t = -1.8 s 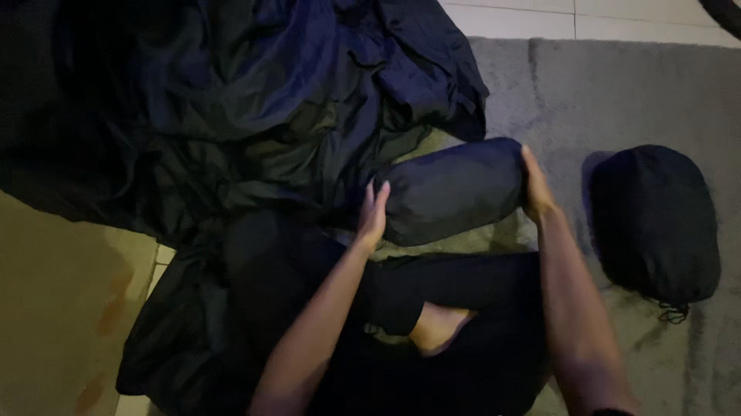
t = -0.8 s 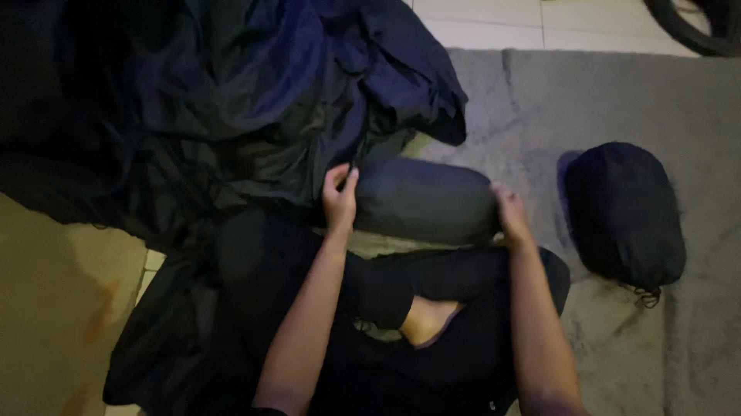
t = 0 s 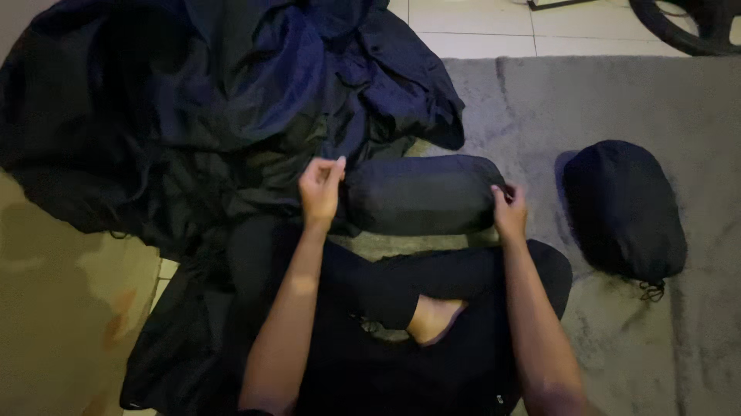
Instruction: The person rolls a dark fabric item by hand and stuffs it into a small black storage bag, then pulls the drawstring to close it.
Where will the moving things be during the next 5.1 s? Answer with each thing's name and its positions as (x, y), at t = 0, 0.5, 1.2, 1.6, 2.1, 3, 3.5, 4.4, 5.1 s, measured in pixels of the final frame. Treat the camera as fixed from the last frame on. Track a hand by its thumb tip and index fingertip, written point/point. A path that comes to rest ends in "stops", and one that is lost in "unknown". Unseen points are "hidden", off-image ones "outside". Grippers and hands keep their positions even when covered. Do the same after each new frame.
small black drawstring storage bag: (424, 195) (452, 204) (457, 240) (455, 242) (434, 249) (421, 255) (416, 253) (459, 226) (466, 219)
left hand: (346, 158)/(343, 165) (473, 136)/(463, 140) (588, 109)/(561, 116) (537, 132)/(546, 136) (501, 170)/(508, 138) (476, 178)/(484, 149) (480, 165)/(476, 160) (521, 157)/(480, 135) (533, 121)/(488, 132)
right hand: (494, 186)/(507, 182) (421, 182)/(421, 160) (481, 193)/(472, 196) (539, 172)/(518, 182) (543, 162)/(538, 161) (507, 167)/(506, 149) (462, 183)/(488, 148) (507, 174)/(506, 162) (481, 201)/(493, 203)

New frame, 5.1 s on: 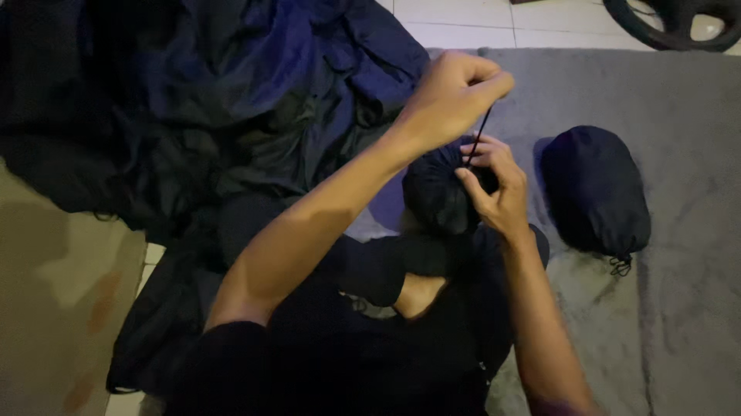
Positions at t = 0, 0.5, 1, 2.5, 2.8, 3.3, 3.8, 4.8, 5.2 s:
small black drawstring storage bag: (447, 188) (428, 196) (432, 142) (419, 164) (418, 164) (424, 162) (426, 159) (418, 148) (414, 160)
left hand: (504, 92)/(465, 101) (526, 102)/(504, 126) (543, 192)/(557, 192) (413, 240)/(411, 252) (405, 236)/(406, 247) (417, 230)/(417, 238) (411, 228)/(401, 235) (404, 215)/(406, 222) (415, 182)/(422, 192)
right hand: (461, 174)/(472, 176) (412, 214)/(446, 157) (466, 186)/(472, 169) (381, 312)/(396, 320) (405, 307)/(446, 314) (411, 260)/(416, 253) (401, 250)/(398, 253) (410, 223)/(410, 195) (424, 186)/(430, 176)

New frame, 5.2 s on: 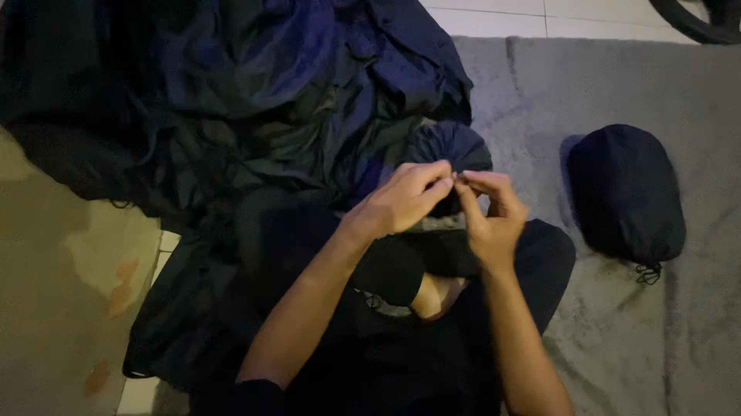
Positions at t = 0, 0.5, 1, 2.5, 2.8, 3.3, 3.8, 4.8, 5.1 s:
small black drawstring storage bag: (449, 159) (451, 187) (455, 184) (454, 182) (455, 184) (454, 181) (452, 178) (439, 173) (442, 172)
left hand: (449, 183)/(455, 193) (478, 156)/(473, 165) (473, 156)/(471, 159) (477, 116)/(481, 124) (474, 120)/(477, 124) (466, 116)/(469, 118) (460, 129)/(472, 120) (466, 85)/(464, 105) (476, 70)/(468, 95)
right hand: (458, 188)/(466, 177) (482, 150)/(499, 140) (512, 119)/(524, 113) (473, 130)/(474, 122) (474, 135)/(474, 125) (476, 131)/(488, 98) (481, 124)/(485, 105) (463, 121)/(463, 116) (472, 118)/(469, 115)

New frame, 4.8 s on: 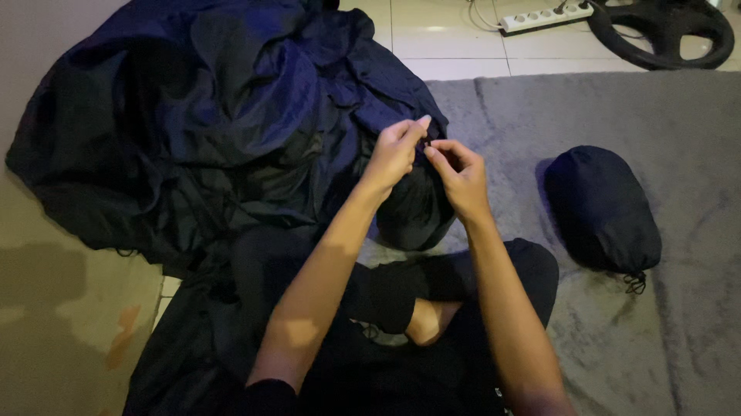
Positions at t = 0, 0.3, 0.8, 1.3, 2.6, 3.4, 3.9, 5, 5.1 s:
small black drawstring storage bag: (415, 202) (424, 204) (419, 206) (426, 210) (408, 212) (403, 139) (440, 110) (556, 166) (556, 166)
left hand: (427, 125)/(429, 142) (433, 113)/(430, 133) (457, 113)/(448, 133) (424, 138)/(410, 122) (404, 198)/(381, 208) (404, 190)/(384, 198) (443, 181)/(384, 190) (351, 215)/(327, 204) (357, 206)/(331, 188)
right hand: (429, 155)/(429, 151) (436, 152)/(434, 150) (433, 159)/(434, 160) (455, 162)/(449, 152) (441, 196)/(448, 215) (464, 197)/(486, 174) (498, 163)/(496, 135) (382, 234)/(386, 205) (385, 246)/(387, 211)

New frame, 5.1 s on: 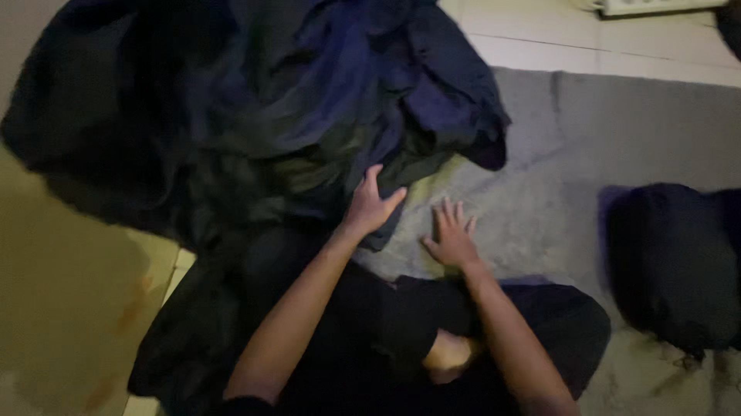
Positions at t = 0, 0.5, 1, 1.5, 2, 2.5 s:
large dark navy fabric item: (261, 116) (294, 114) (322, 111) (345, 130) (339, 143) (334, 144)
left hand: (406, 201)/(383, 175) (376, 124)/(370, 112) (259, 17)/(231, 2) (497, 282)/(511, 266) (414, 218)/(419, 221) (414, 214)/(417, 215)
right hand: (421, 246)/(433, 211) (432, 241)/(443, 213) (440, 236)/(449, 210) (493, 216)/(476, 214) (537, 212)/(514, 213) (513, 234)/(542, 231)

